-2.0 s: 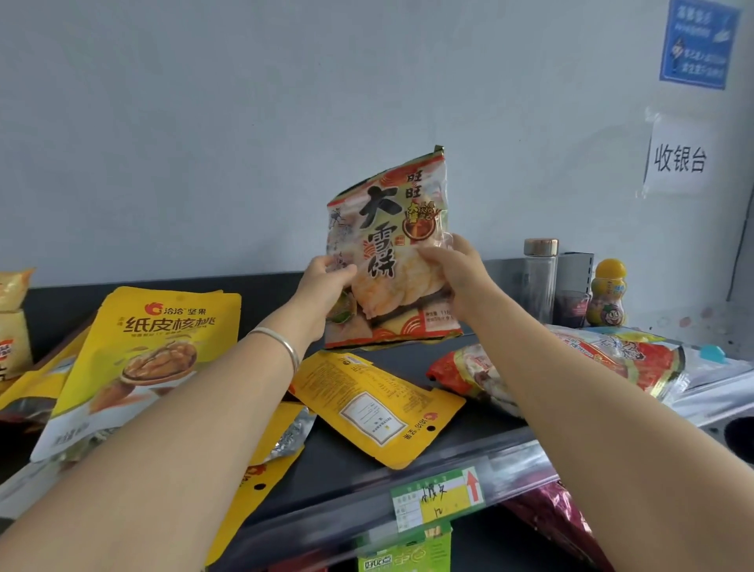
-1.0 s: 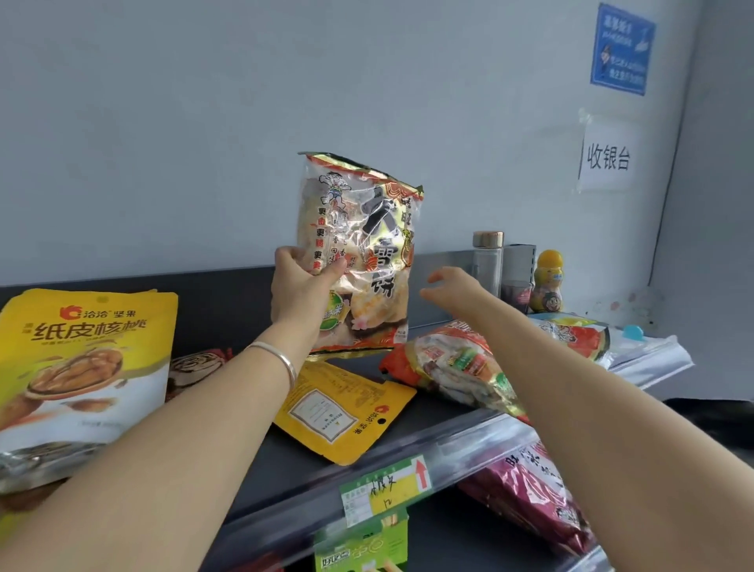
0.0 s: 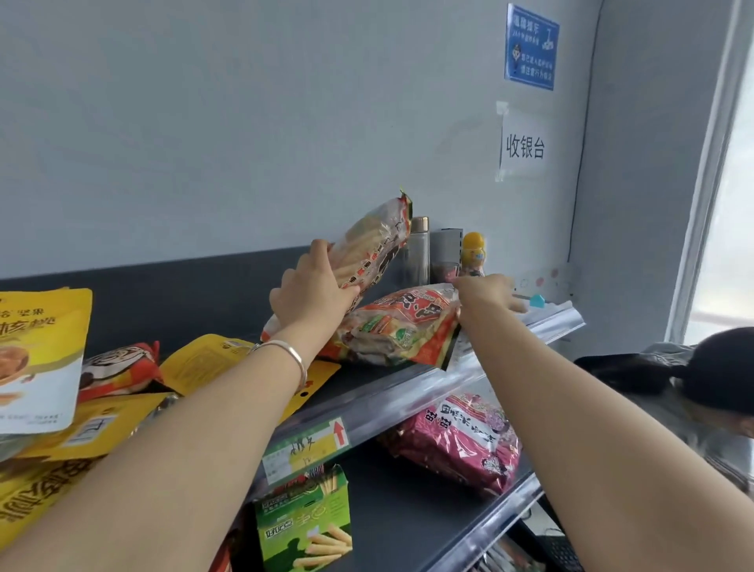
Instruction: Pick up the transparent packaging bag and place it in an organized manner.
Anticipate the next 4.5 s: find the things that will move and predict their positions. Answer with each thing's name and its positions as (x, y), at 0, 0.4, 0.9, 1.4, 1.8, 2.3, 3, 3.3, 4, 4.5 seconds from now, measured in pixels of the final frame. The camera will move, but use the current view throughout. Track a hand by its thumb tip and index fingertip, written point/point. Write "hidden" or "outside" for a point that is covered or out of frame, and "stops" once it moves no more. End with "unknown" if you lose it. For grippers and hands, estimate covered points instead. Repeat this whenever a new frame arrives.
transparent rice cracker bag with black lettering: (359, 257) (351, 254) (310, 243) (159, 172) outside hidden hidden hidden hidden hidden
red and clear rice cracker bag: (395, 326) (394, 313) (367, 284) (197, 231) outside hidden hidden hidden hidden hidden
left hand: (359, 279)/(325, 245) (349, 279)/(315, 247) (305, 260)/(268, 243) (159, 197)/(106, 181) outside unknown
right hand: (452, 288)/(488, 290) (411, 286)/(419, 304) (410, 276)/(404, 258) (328, 221)/(333, 194) (73, 221)/(86, 179) outside unknown

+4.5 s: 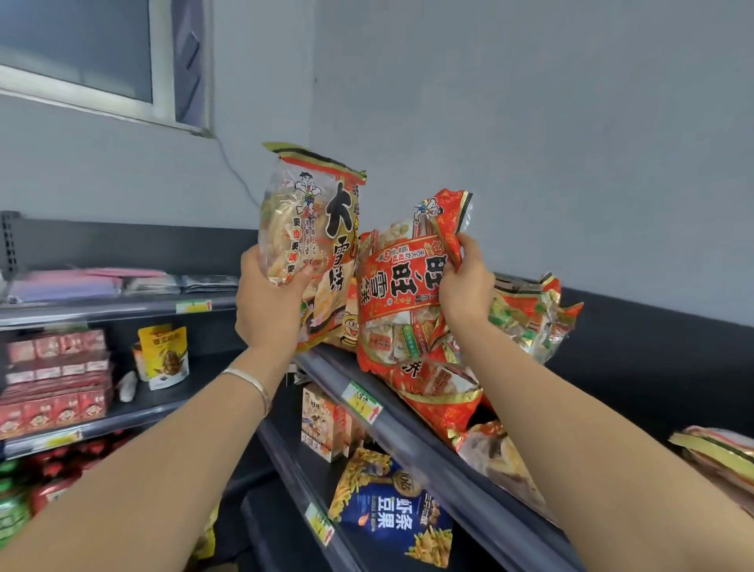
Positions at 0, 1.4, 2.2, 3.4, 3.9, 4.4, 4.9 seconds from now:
transparent rice cracker bag with black lettering: (312, 245) (303, 207) (283, 223) (271, 208) (298, 208) (362, 226) (500, 260)
red and clear rice cracker bag: (406, 289) (334, 226) (298, 243) (291, 259) (291, 259) (291, 259) hidden
left hand: (311, 260)/(272, 248) (306, 221)/(285, 212) (286, 236)/(274, 225) (279, 216)/(265, 207) (304, 207)/(311, 208) (381, 225)/(379, 224) (527, 244)/(522, 236)
right hand: (455, 261)/(459, 233) (401, 233)/(413, 217) (355, 249)/(367, 229) (322, 223)/(344, 219) (340, 202)/(374, 205) (444, 221)/(490, 227) (650, 261)/(708, 294)

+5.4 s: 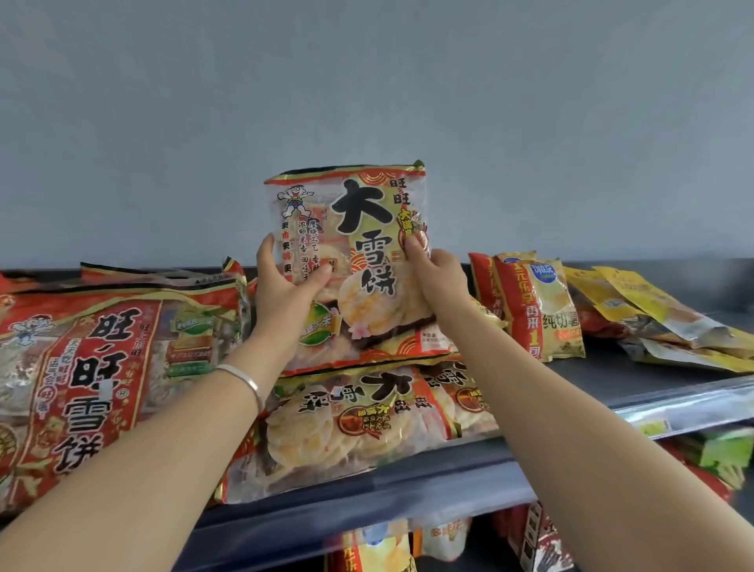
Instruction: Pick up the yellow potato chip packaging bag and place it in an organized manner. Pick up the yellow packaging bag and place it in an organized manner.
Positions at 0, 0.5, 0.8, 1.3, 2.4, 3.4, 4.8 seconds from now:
transparent rice cracker bag with black lettering: (357, 269) (380, 349) (429, 336) (614, 312) stops
yellow potato chip bag: (485, 316) (438, 310) (445, 308) (446, 294) (612, 291) (609, 338) (605, 333)
left hand: (329, 263)/(277, 230) (314, 334)/(328, 345) (385, 293)/(376, 283) (435, 309)/(416, 308) (595, 277)/(557, 262) (586, 296)/(554, 275) (662, 290)/(640, 276)
right hand: (406, 235)/(407, 263) (429, 296)/(436, 281) (424, 290)/(441, 273) (429, 283)/(444, 263) (615, 254)/(604, 253) (611, 282)/(606, 281) (678, 295)/(672, 283)

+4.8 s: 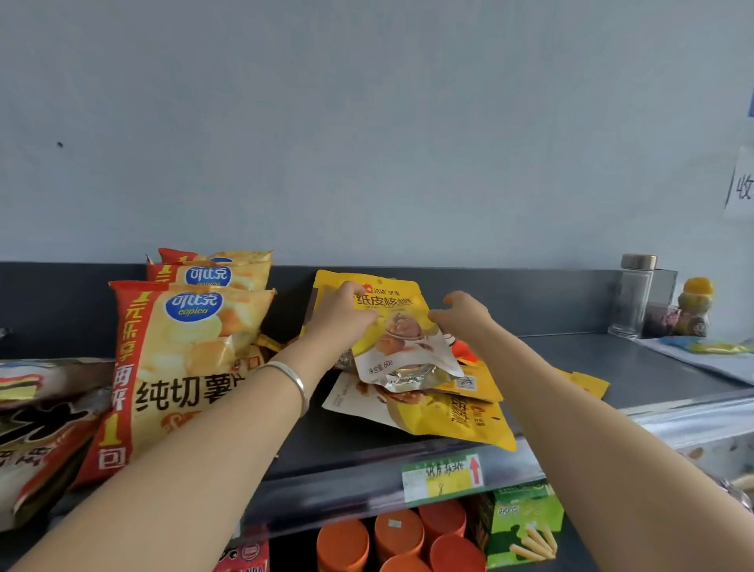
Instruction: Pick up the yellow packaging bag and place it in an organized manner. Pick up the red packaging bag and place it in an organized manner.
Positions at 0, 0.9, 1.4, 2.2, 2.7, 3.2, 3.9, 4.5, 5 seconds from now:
yellow walnut pouch: (395, 330) (377, 277) (345, 315) (323, 343) (308, 362) stops
yellow walnut pouch: (318, 301) hidden hidden (350, 296) (359, 326) (364, 327) (360, 325) (362, 336) (364, 346)
red snack bag with bee cartoon: hidden hidden (413, 318) (413, 318) (413, 318) (413, 318) (405, 313) (500, 287) (509, 293)
left hand: (376, 306)/(367, 287) (370, 276)/(369, 265) (306, 303)/(310, 293) (314, 275)/(296, 237) (352, 324)/(332, 306) (373, 307)/(352, 286) (361, 329)/(344, 287) (456, 284)/(449, 300) (475, 268)/(485, 287)
right hand: (433, 313)/(445, 297) (413, 258)/(410, 256) (432, 300)/(424, 298) (392, 269)/(395, 262) (357, 284)/(360, 292) (403, 304)/(412, 311) (396, 308)/(401, 308) (490, 261)/(479, 262) (501, 284)/(493, 282)

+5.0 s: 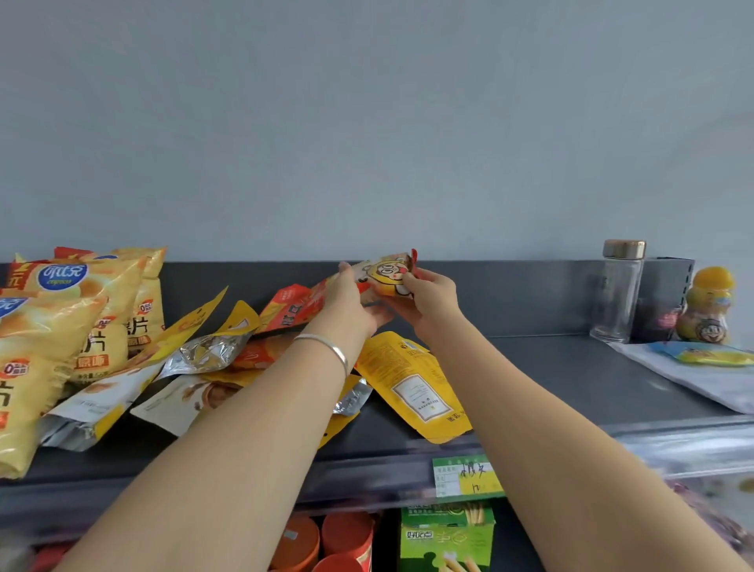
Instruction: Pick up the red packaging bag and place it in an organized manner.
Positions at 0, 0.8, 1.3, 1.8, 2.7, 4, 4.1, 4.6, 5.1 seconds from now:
red snack bag with bee cartoon: (353, 289) (359, 256) (424, 258) (472, 269) (443, 287) (434, 287) stops
red snack bag with cow cartoon: (266, 351) (266, 351) (266, 351) (266, 351) (266, 351) (306, 354) (304, 353) (309, 324) (361, 254)
yellow walnut pouch: (412, 387) (412, 387) (412, 387) (438, 391) (427, 394) (415, 396) stops
left hand: (356, 260)/(381, 282) (380, 278)/(356, 252) (407, 291)/(386, 258) (433, 355)/(419, 323) (412, 331)/(409, 318) (279, 310)/(280, 312) (279, 311)/(282, 315) (286, 300)/(269, 258) (348, 242)/(298, 242)
right hand: (398, 278)/(401, 276) (386, 271)/(405, 267) (421, 271)/(450, 264) (461, 279)/(494, 269) (443, 289)/(475, 273) (270, 338)/(289, 344) (275, 338)/(292, 343) (297, 291)/(306, 287) (392, 226)/(407, 236)

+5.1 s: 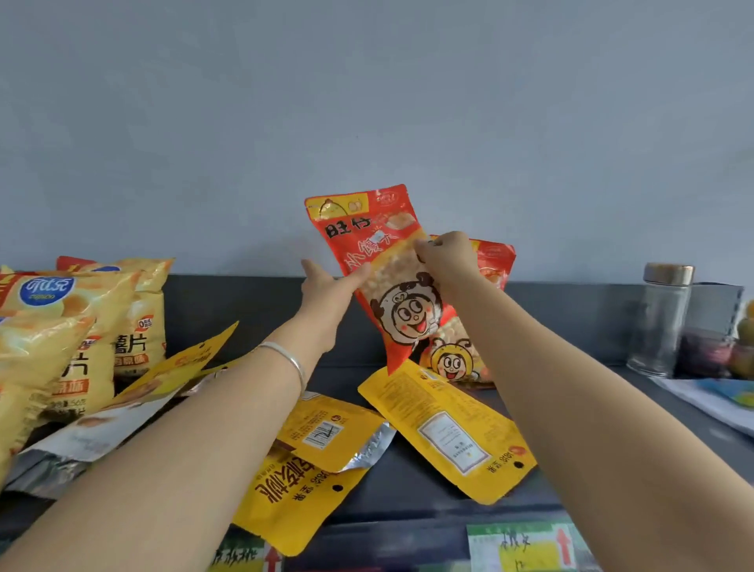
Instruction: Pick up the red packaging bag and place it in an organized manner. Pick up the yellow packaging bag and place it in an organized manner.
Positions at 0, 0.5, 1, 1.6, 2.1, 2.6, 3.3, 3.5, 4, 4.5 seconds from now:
red snack bag with cow cartoon: (383, 274) (474, 284) (495, 299) (478, 321) (472, 326) (458, 330) stops
yellow walnut pouch: (448, 430) (448, 430) (447, 445) (403, 417) (398, 415) (398, 415) (398, 415) (398, 415) (399, 408) (374, 355)
left hand: (369, 260)/(314, 258) (467, 295)/(447, 270) (460, 382)/(446, 324) (397, 354)/(384, 325) (464, 329)/(431, 310) (444, 337)/(416, 323) (435, 337)/(413, 328) (421, 333)/(418, 326) (367, 412)/(383, 388) (317, 324)/(316, 335)
right hand: (417, 243)/(435, 255) (476, 274)/(479, 274) (502, 287)/(509, 284) (477, 301)/(487, 303) (503, 293)/(491, 301) (494, 291)/(486, 303) (493, 290)/(512, 283) (469, 284)/(469, 283) (374, 370)/(368, 362) (388, 324)/(379, 328)

